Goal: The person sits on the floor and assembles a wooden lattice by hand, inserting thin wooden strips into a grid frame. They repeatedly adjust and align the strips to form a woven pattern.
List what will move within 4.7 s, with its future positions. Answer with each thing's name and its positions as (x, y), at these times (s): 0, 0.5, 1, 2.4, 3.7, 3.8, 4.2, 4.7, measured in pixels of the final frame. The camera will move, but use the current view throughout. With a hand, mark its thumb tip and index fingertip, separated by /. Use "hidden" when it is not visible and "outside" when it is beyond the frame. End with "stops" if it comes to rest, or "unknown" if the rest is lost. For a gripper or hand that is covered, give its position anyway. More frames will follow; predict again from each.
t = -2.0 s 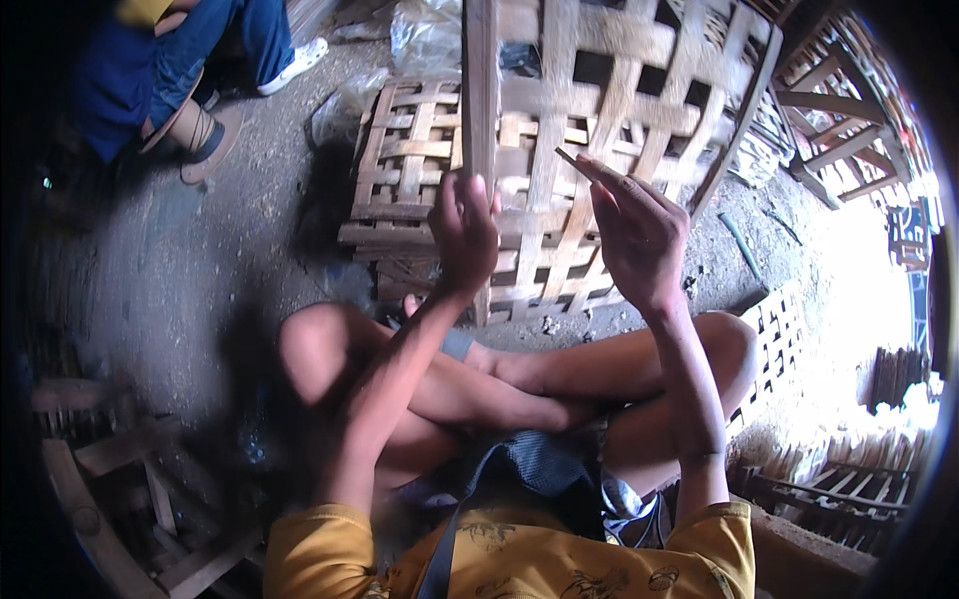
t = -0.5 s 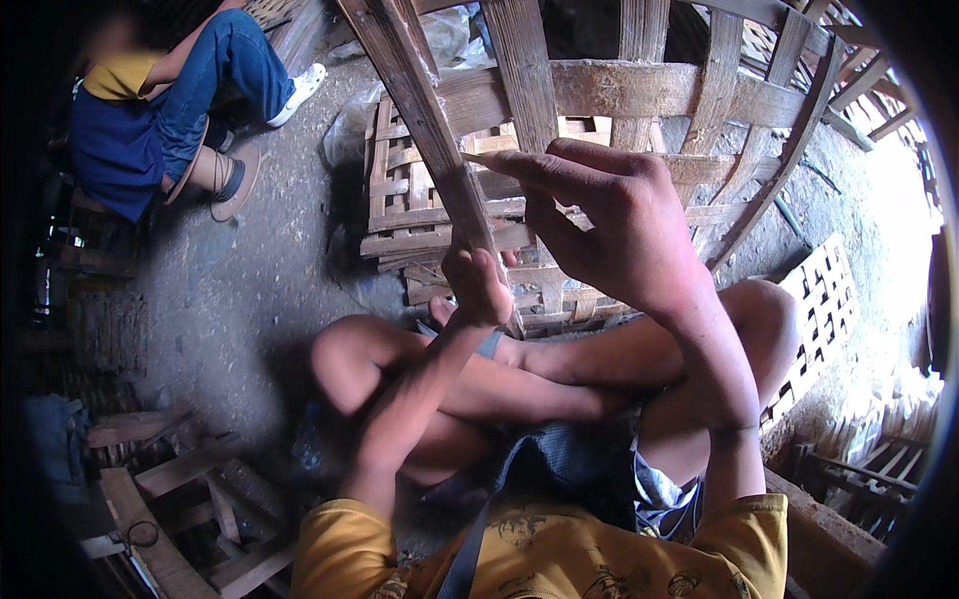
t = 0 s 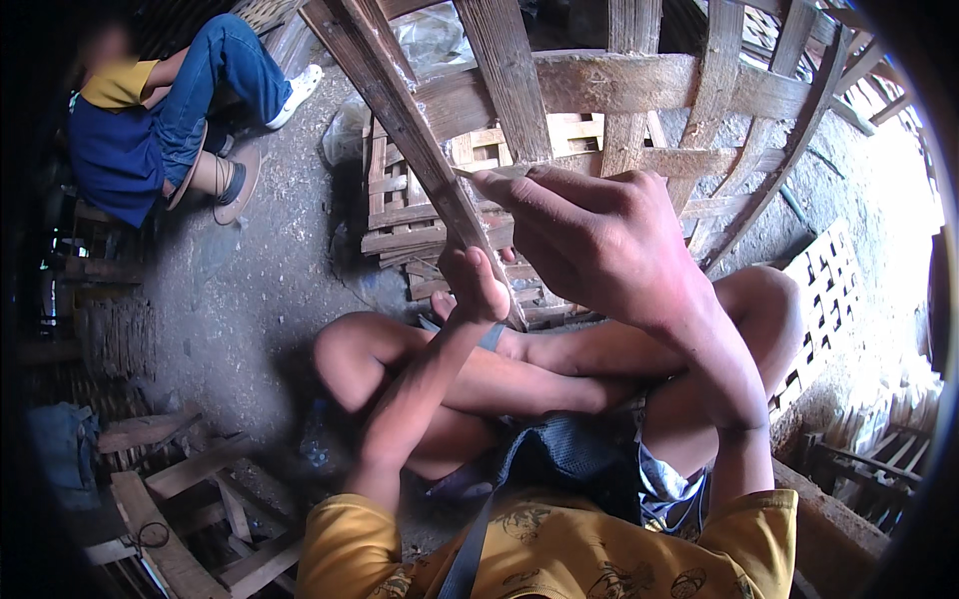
woven wooden lattice panel with frame: (626, 135) (634, 129) (637, 151) (615, 178) stops
thin wooden stick: (469, 175) (466, 180) (462, 185) (510, 240) (539, 273) (537, 273) (525, 263) (536, 299)
left hand: (470, 254)/(491, 214) (479, 241)/(494, 196) (478, 255)/(492, 206) (462, 254)/(502, 232) (470, 262)/(507, 245) (465, 259)/(503, 241) (484, 252)/(509, 246) (479, 258)/(502, 226)
right hand: (540, 224)/(486, 194) (518, 235)/(485, 162) (536, 231)/(480, 197) (555, 275)/(535, 238) (536, 285)/(536, 256) (529, 270)/(522, 233) (537, 263)/(499, 229) (539, 276)/(538, 263)

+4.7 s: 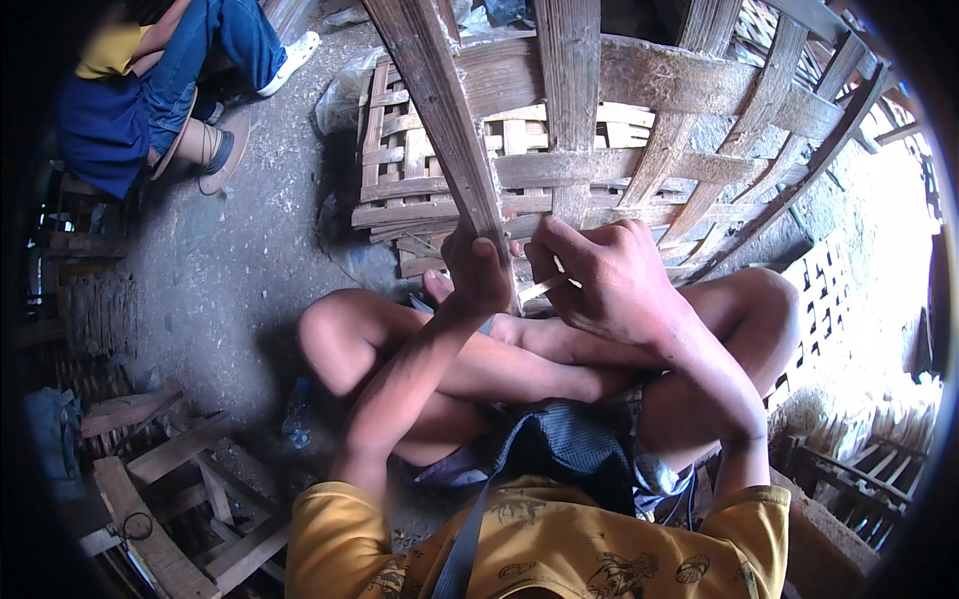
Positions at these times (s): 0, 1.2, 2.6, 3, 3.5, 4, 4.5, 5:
woven wooden lattice panel with frame: (629, 162) (639, 155) (646, 144) (668, 152) (681, 158) (682, 192) (698, 203) (693, 204)
thin wooden stick: (542, 286) (508, 163) (662, 206) (611, 205) (581, 221) (615, 260) (631, 261) (597, 278)
left hand: (483, 239)/(505, 206) (494, 227)/(506, 195) (487, 155)/(479, 143) (345, 118)/(426, 50) (398, 133)/(494, 86) (426, 147)/(511, 113) (441, 162)/(523, 136) (444, 180)/(521, 156)
right hand: (546, 261)/(548, 248) (531, 229)/(527, 179) (664, 214)/(688, 196) (627, 229)/(633, 199) (478, 194)/(478, 176) (522, 200)/(509, 178) (530, 199)/(520, 178) (548, 225)/(549, 193)

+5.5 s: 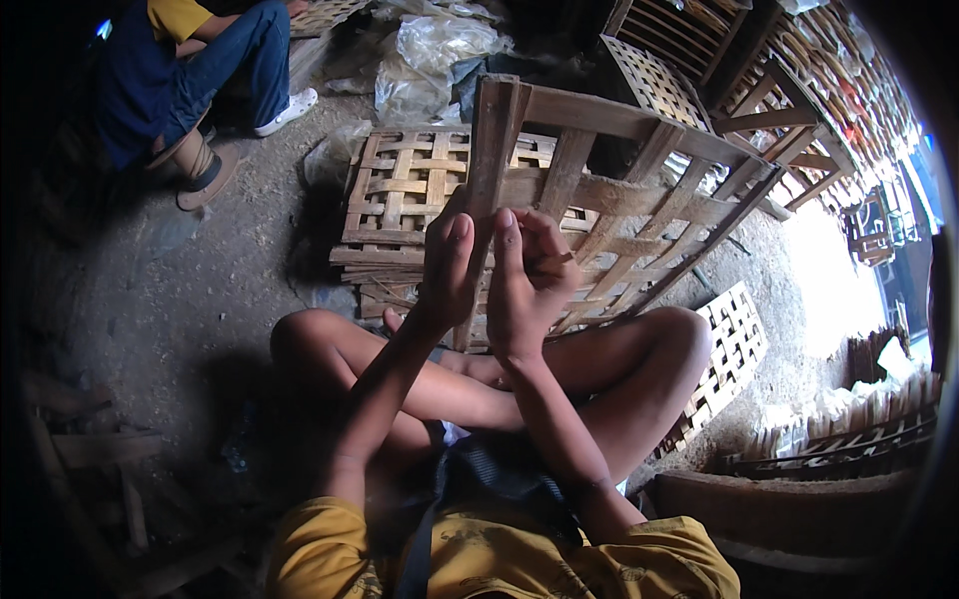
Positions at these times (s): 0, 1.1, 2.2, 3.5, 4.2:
woven wooden lattice panel with frame: (599, 228) (600, 226) (601, 223) (598, 225) (629, 228)
thin wooden stick: (562, 261) (515, 218) (506, 217) (530, 229) (534, 187)
left hand: (456, 227)/(480, 216) (448, 202)/(488, 198) (452, 207)/(499, 200) (443, 200)/(487, 196) (474, 193)/(507, 195)
right hand: (505, 217)/(498, 214) (528, 237)/(530, 227) (512, 236)/(513, 229) (507, 217)/(512, 212) (551, 213)/(559, 192)

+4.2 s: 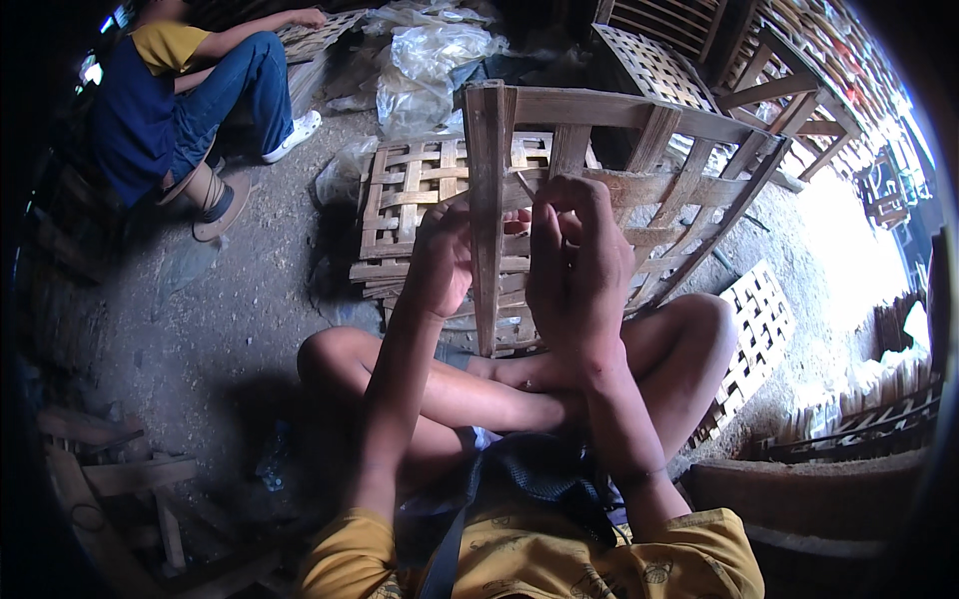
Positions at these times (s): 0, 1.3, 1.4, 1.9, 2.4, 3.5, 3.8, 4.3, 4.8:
woven wooden lattice panel with frame: (632, 217) (572, 269) (594, 266) (573, 244) (567, 237) (674, 203) (551, 249) (668, 190) (611, 216)
thin wooden stick: (527, 189) (498, 171) (577, 180) hidden hidden (509, 137) (518, 166) (512, 185) (508, 200)
left hand: (471, 200)/(507, 198) (450, 211)/(500, 228) (448, 211)/(497, 236) (451, 211)/(506, 226) (506, 226)/(494, 201) (499, 233)/(494, 214) (493, 237)/(496, 209) (488, 232)/(496, 210) (488, 223)/(498, 210)
right hand: (548, 212)/(553, 190) (549, 184)/(531, 171) (565, 171)/(547, 168) (544, 150)/(565, 143) (559, 160)/(578, 148) (542, 163)/(535, 153) (558, 179)/(554, 168) (536, 198)/(527, 172) (522, 228)/(515, 219)

